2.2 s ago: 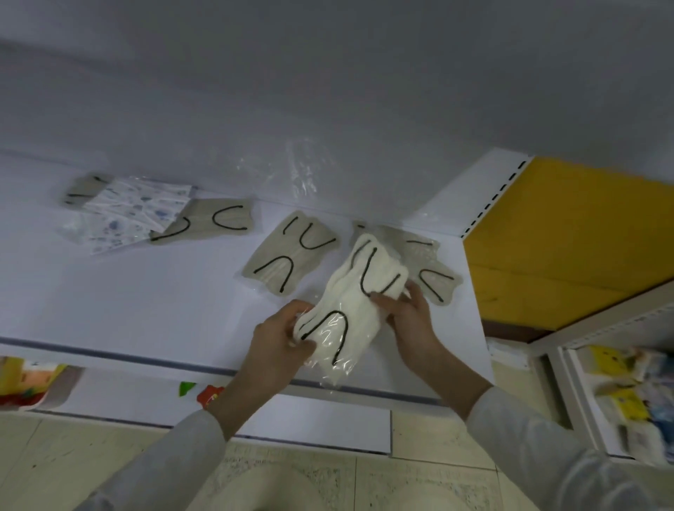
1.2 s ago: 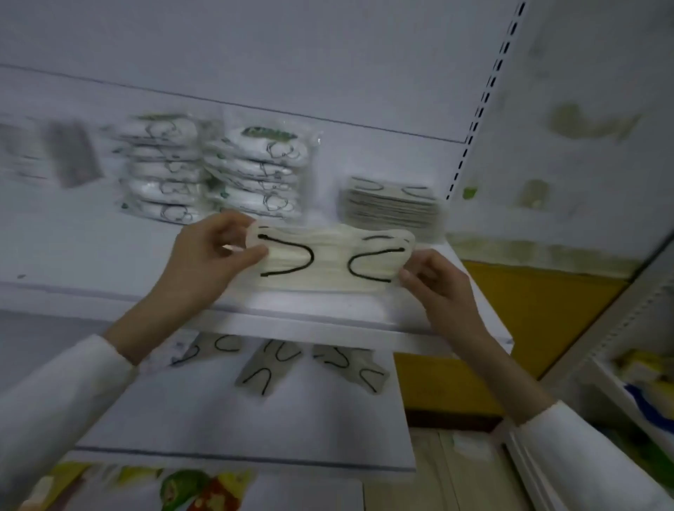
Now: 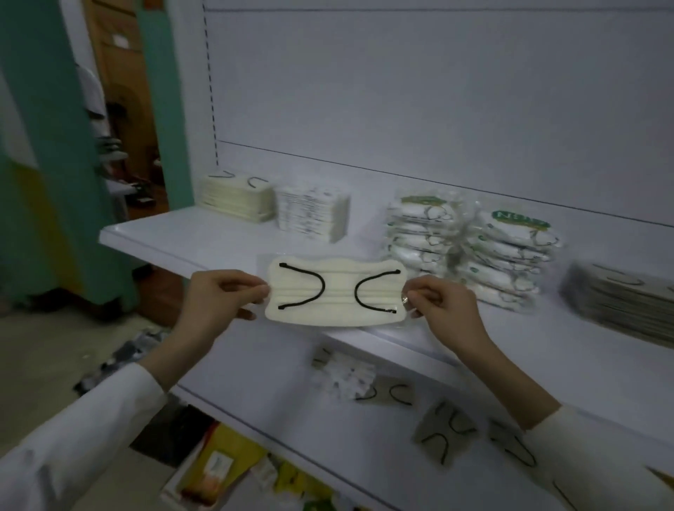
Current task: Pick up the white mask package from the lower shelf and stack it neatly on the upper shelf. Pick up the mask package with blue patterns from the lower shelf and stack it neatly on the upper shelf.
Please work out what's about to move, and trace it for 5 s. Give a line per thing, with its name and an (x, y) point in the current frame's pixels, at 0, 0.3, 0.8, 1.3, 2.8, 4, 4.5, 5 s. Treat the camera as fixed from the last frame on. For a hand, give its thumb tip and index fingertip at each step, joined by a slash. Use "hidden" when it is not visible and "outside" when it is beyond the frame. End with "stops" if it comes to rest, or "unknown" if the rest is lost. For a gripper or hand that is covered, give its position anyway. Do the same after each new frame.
cream-white mask packs with black loops: (337, 292) (268, 253) (235, 177) (225, 165) (168, 170) hidden hidden hidden
left hand: (267, 288)/(266, 285) (216, 252)/(217, 247) (196, 173)/(197, 171) (204, 164)/(204, 158) (177, 234)/(187, 232) (278, 408)/(284, 405) stops
right hand: (412, 295)/(402, 293) (345, 266)/(334, 264) (295, 191)/(286, 188) (271, 178)/(265, 175) (227, 247)/(224, 235) (368, 378)/(372, 383) (358, 378)/(364, 375) (352, 385)/(357, 374)

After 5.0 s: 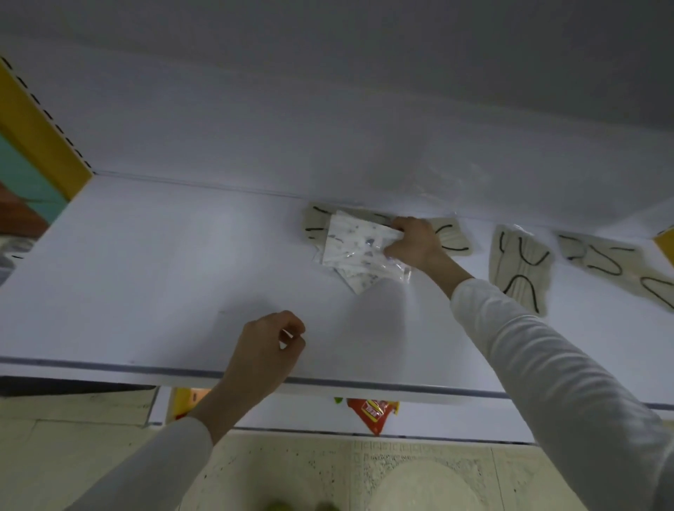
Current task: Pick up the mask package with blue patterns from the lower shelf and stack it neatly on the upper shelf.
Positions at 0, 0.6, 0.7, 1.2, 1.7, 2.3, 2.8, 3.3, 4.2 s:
blue-patterned mask packs: (361, 248) (303, 307) (288, 309) (272, 313) (280, 304) (248, 309) (271, 317) (275, 327) hidden
grey-beige mask pack with black loops: (320, 221) (320, 221) (320, 221) (320, 221) (320, 221) (320, 221) (332, 213) hidden hidden
left hand: (298, 332)/(305, 331) (288, 315)/(284, 304) (273, 313)/(269, 301) (256, 310)/(255, 299) (263, 293)/(280, 290) (243, 302)/(239, 295) (260, 311)/(254, 295) (292, 324)/(283, 305) unknown
right hand: (389, 252)/(389, 232) (346, 288)/(353, 289) (356, 269)/(371, 262) (373, 258)/(370, 234) (315, 323)/(313, 306) (343, 264)/(347, 252) (366, 250)/(361, 245) (303, 372)/(297, 361) (438, 451)/(446, 400)

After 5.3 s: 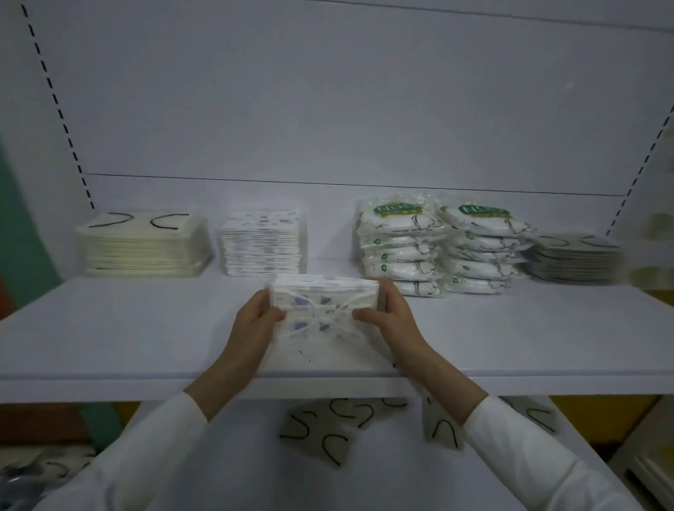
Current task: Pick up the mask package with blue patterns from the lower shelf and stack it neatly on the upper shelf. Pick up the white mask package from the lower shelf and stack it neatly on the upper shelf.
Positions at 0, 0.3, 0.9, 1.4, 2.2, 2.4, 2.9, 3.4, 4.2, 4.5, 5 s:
blue-patterned mask packs: (324, 310) (327, 310) (298, 277) (257, 197) (261, 215) (261, 213) (272, 221) (272, 221) hidden hidden hidden
grey-beige mask pack with black loops: (318, 430) (318, 430) (318, 430) (318, 430) (318, 430) (318, 430) (318, 430) (318, 430) (318, 430) (316, 429) (307, 456)
left hand: (279, 314)/(291, 298) (271, 310)/(287, 306) (245, 268)/(253, 262) (211, 189)/(212, 189) (227, 209)/(227, 212) (222, 203)/(221, 201) (258, 226)/(258, 223) (383, 429)/(388, 422) (294, 498)/(299, 495) stops
right hand: (352, 315)/(358, 295) (376, 309)/(378, 315) (353, 277)/(350, 282) (302, 201)/(302, 193) (289, 208)/(300, 211) (294, 202)/(303, 200) (314, 218)/(316, 199) (466, 404)/(448, 390) (367, 455)/(361, 447) (333, 426)/(337, 405) (317, 464)/(331, 437)

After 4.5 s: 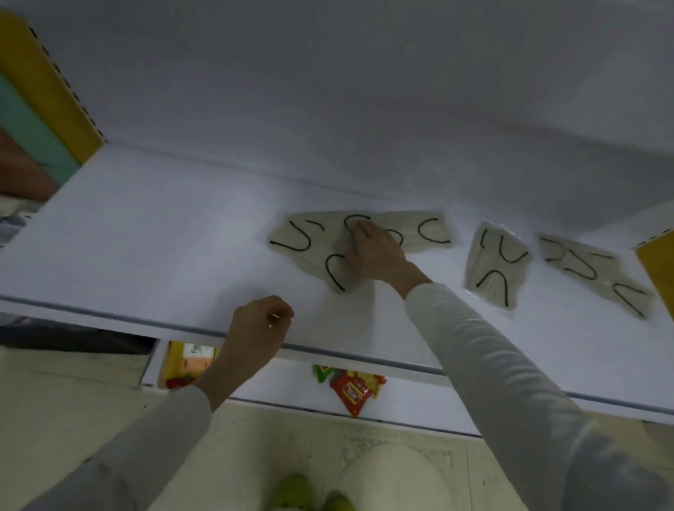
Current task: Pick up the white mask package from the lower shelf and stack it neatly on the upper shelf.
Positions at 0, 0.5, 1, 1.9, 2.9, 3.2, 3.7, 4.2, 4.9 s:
grey-beige mask pack with black loops: (318, 244) (299, 275) (318, 276) (364, 278) (286, 286) (290, 307) (268, 294) (256, 299) (340, 323)
grey-beige mask pack with black loops: (415, 230) (415, 230) (415, 230) (415, 230) (405, 234) (400, 238) (381, 267) (386, 269) (417, 289)
left hand: (283, 313)/(290, 315) (280, 315)/(285, 313) (298, 321)/(299, 306) (337, 295)/(343, 293) (258, 315)/(265, 312) (258, 340)/(266, 334) (240, 329)/(247, 322) (229, 332)/(236, 315) (317, 298)/(340, 295)
right hand: (344, 247)/(355, 224) (313, 286)/(339, 260) (331, 277)/(337, 275) (357, 286)/(357, 267) (454, 232)/(459, 239) (429, 242)/(446, 240) (395, 250)/(393, 215) (394, 244)/(389, 244) (439, 304)/(451, 317)

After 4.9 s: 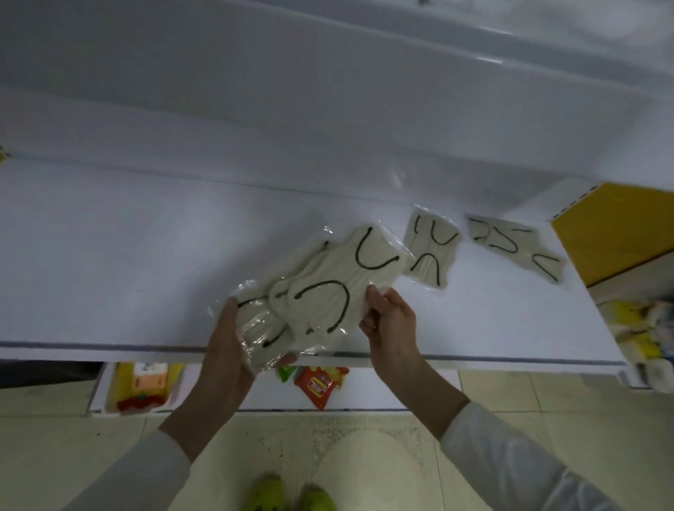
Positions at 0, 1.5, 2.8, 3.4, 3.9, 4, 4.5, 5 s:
grey-beige mask pack with black loops: (265, 321) (367, 329) (373, 314) hidden hidden hidden hidden hidden
grey-beige mask pack with black loops: (432, 248) (443, 249) (469, 330) (456, 334) (515, 328) (523, 326) (523, 334) (507, 343)
grey-beige mask pack with black loops: (516, 247) (516, 247) (516, 247) (516, 247) (516, 247) (516, 247) (515, 261) (512, 282)
left hand: (240, 299)/(269, 293) (345, 353)/(342, 338) (407, 333)/(392, 313) (418, 339)/(417, 321) (471, 339)/(475, 331) (485, 339)/(480, 325) (499, 351)/(478, 336) (478, 358)/(465, 341)
right hand: (366, 291)/(375, 302) (434, 262)/(452, 265) (470, 307)/(467, 306) (456, 308)/(437, 296) (580, 278)/(570, 274) (577, 263)/(569, 257) (527, 257)/(525, 248) (522, 279)/(534, 268)

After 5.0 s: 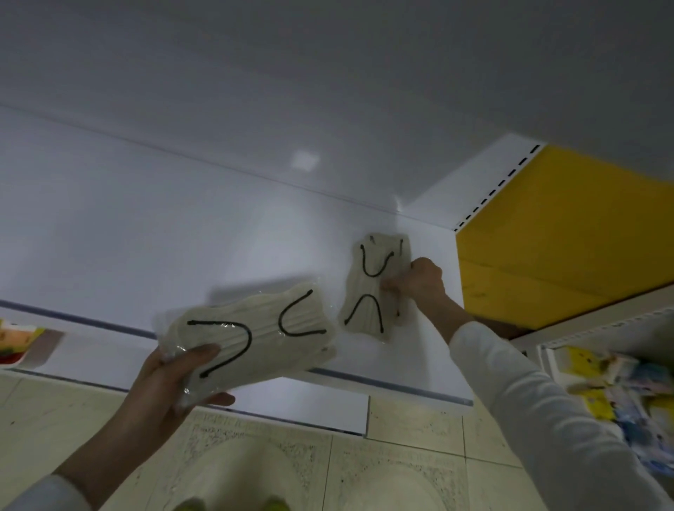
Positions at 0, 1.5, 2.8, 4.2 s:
grey-beige mask pack with black loops: (376, 286) (98, 332) hidden hidden
left hand: (220, 351)/(227, 330) outside/(48, 307) unknown
right hand: (380, 283)/(405, 274) (244, 330)/(271, 294) unknown

